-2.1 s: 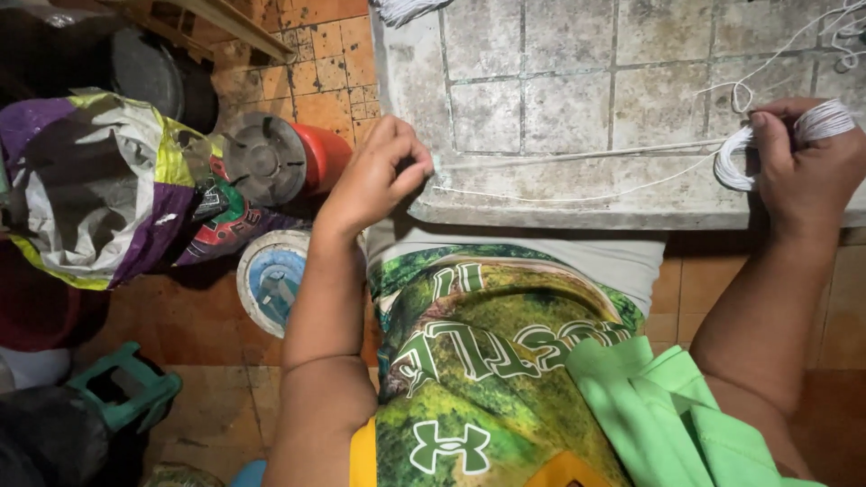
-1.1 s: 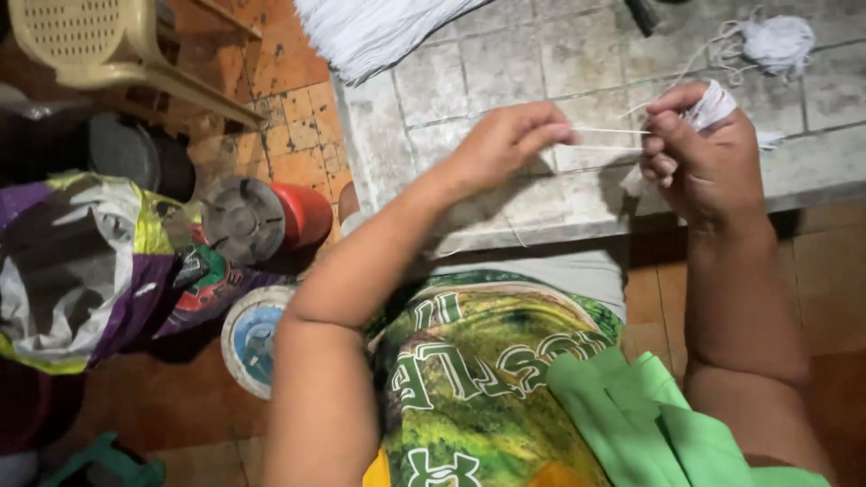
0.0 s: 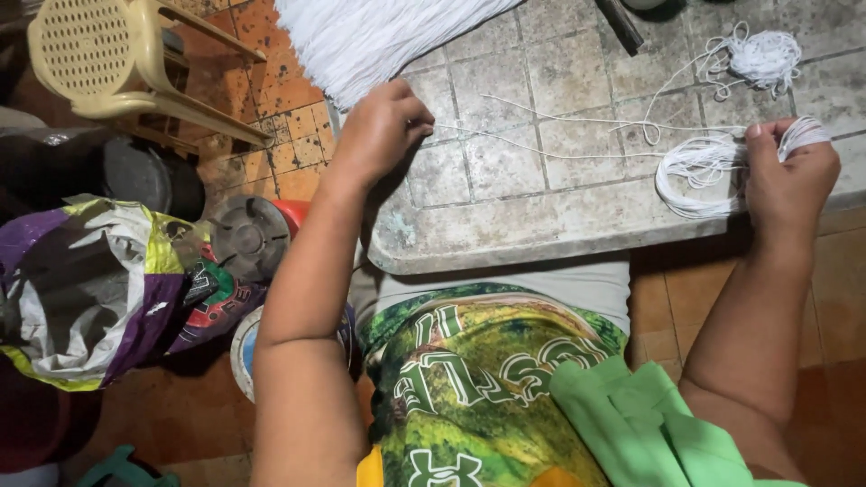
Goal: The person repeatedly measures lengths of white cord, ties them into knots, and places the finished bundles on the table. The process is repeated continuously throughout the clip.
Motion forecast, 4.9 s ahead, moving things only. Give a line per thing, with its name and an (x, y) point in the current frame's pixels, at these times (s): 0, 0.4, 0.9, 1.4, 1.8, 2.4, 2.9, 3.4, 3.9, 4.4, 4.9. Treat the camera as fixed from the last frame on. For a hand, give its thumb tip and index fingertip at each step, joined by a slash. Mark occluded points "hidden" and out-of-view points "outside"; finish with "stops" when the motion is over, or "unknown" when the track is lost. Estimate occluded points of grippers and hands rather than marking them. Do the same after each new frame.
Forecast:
bundle of knotted white cords: (697, 173) (696, 172) (714, 182) (723, 178) (684, 180) (666, 169) (661, 158) (672, 157) (677, 144) (811, 83) (855, 153)
single white cord strand: (582, 154) (608, 122) (656, 117) (538, 120) (521, 116) (518, 105) (517, 30) (521, 29) hidden hidden hidden
left hand: (435, 130)/(427, 122) (485, 93)/(479, 98) (476, 78)/(475, 65) (523, 35)/(529, 32) (536, 40)/(540, 16) (532, 71)/(532, 50) (513, 33)/(506, 20) (527, 32)/(522, 29) (537, 21)/(537, 14) (601, 99)/(611, 98) (599, 115)/(602, 113)
right hand: (759, 129)/(757, 140) (757, 129)/(755, 138) (865, 137)/(855, 157) (768, 49)/(790, 43) (530, 40)/(540, 28) (507, 58)/(498, 58) (527, 29)/(527, 33) (524, 31)/(529, 22) (495, 115)/outside outside (755, 71)/(783, 58)

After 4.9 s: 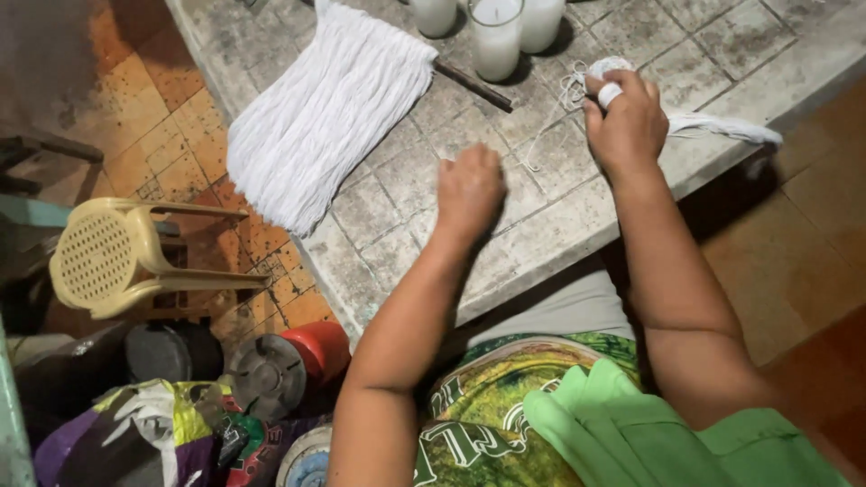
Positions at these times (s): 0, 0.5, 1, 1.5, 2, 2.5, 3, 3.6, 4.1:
bundle of knotted white cords: (697, 124) (702, 120) (583, 183) (521, 181) (525, 173) (520, 175) (536, 175) (566, 184) (571, 187)
single white cord strand: hidden (209, 291) (455, 237) (437, 158) (450, 167) (449, 173) (463, 177) (411, 244) (485, 227)
left hand: (486, 173)/(487, 172) (56, 402)/(73, 364) (432, 201)/(425, 177) (357, 210)/(358, 217) (346, 256)/(346, 261) (351, 275)/(349, 277) (350, 268)/(345, 266) (466, 235)/(466, 201) (481, 232)/(478, 221)
right hand: (592, 97)/(605, 82) (597, 99)/(598, 88) (443, 223)/(429, 169) (519, 107)/(521, 114) (546, 72)/(545, 85) (540, 77)/(539, 90) (573, 72)/(571, 82) (474, 243)/(473, 241) (496, 219)/(493, 223)

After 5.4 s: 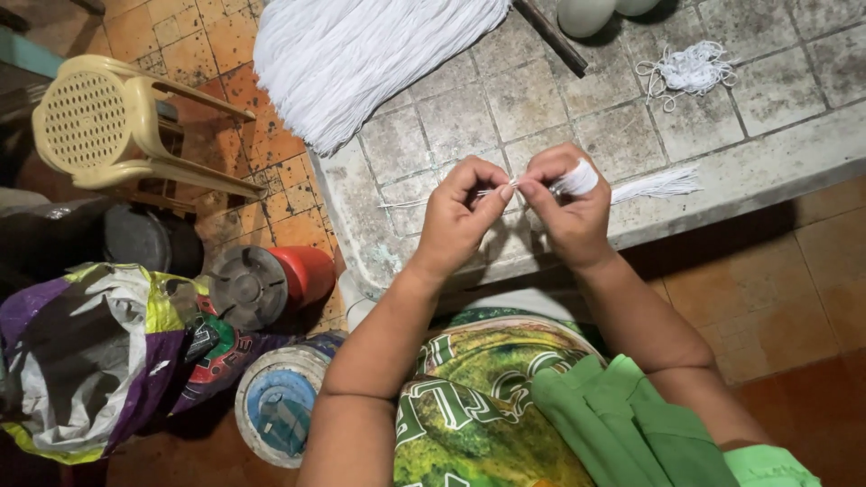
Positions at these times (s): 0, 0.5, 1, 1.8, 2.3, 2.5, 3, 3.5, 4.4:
bundle of knotted white cords: (636, 187) (633, 186) (675, 174) (636, 177) (659, 150) (667, 147) (616, 177) stops
tangled clump of white cord: (691, 69) (691, 69) (691, 69) (535, 164) (692, 88) (734, 64) (707, 66) stops
single white cord strand: (514, 184) (537, 195) hidden hidden hidden hidden hidden hidden hidden
single white cord strand: hidden hidden hidden hidden (419, 138) (244, 194) (485, 208) (504, 149) (515, 164)
left hand: (510, 189)/(510, 180) (537, 184)/(540, 176) (501, 172)/(507, 163) (512, 184)/(511, 165) (160, 209)/(166, 197) outside (503, 181)/(489, 184) (369, 162)/(366, 155) (373, 207)/(373, 215)
right hand: (518, 181)/(527, 182) (508, 256)/(514, 244) (689, 77)/(744, 42) (542, 170)/(548, 164) (709, 83)/(731, 87) (755, 69)/(777, 64) (493, 205)/(492, 181) (622, 136)/(621, 139) (650, 111)/(664, 118)

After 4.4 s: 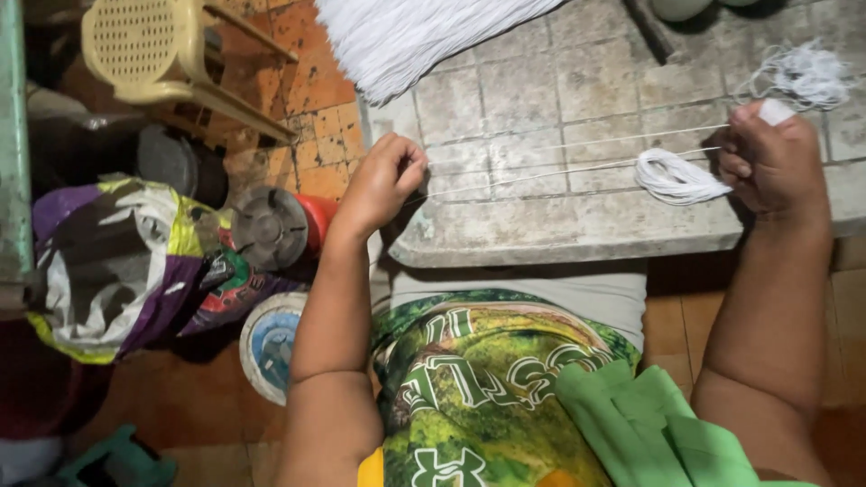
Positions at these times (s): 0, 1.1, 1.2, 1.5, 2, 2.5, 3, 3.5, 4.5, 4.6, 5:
bundle of knotted white cords: (679, 176) (697, 177) (718, 167) (697, 170) (706, 172) (685, 184) (691, 180) (697, 176) (720, 207) (717, 198) (706, 198)
tangled clump of white cord: (804, 74) (804, 74) (804, 74) (804, 74) (804, 74) (804, 74) (804, 74) (804, 74) (800, 62) (761, 67) (582, 144)
single white cord strand: (575, 145) (592, 162) (613, 152) (475, 183) (574, 174) (590, 219) (578, 175) (571, 171) hidden hidden hidden
left hand: (419, 164)/(417, 172) (427, 191)/(413, 165) (430, 189)/(412, 163) (597, 204)/(607, 136) (579, 177)/(581, 147) (594, 215)/(601, 207) (570, 175)/(570, 166) (568, 176)/(566, 167) (533, 171)/(540, 157) (530, 171)/(538, 157) (540, 159)/(536, 137)
right hand: (733, 112)/(747, 122) (808, 116)/(832, 122) (832, 99)/(836, 103) (566, 192)/(562, 179) (587, 172)/(592, 167) (566, 182)/(549, 194) (584, 169)/(584, 163) (591, 166)/(590, 170) (775, 73)/(857, 54) (754, 70)/(764, 67) (581, 151)/(586, 143)

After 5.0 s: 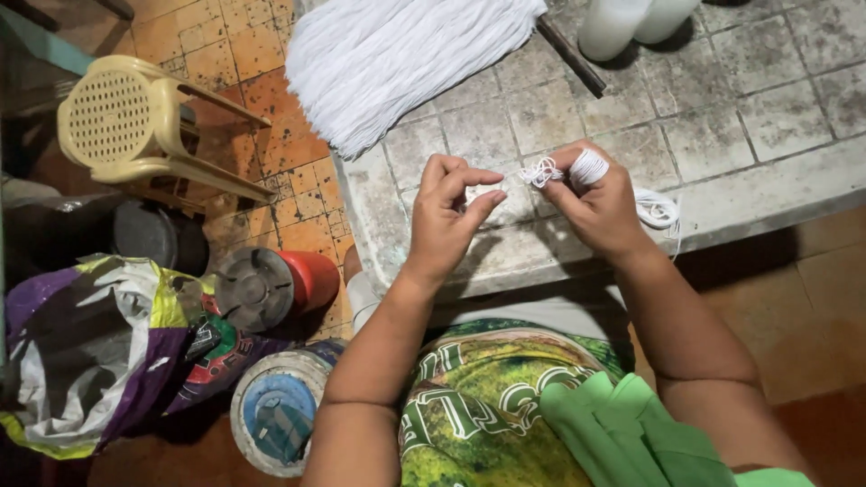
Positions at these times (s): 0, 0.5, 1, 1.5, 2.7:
bundle of knotted white cords: (652, 208) (642, 145) (602, 163) (648, 207) hidden
tangled clump of white cord: (539, 174) (578, 155) (508, 194) (516, 189) hidden
left hand: (503, 192)/(497, 174) (422, 179)/(419, 180) (470, 193)/(466, 181) (517, 194)/(504, 177) (58, 257)/(50, 259)
right hand: (539, 181)/(542, 173) (587, 152)/(598, 153) (539, 182)/(547, 170) (530, 193)/(532, 177) unknown

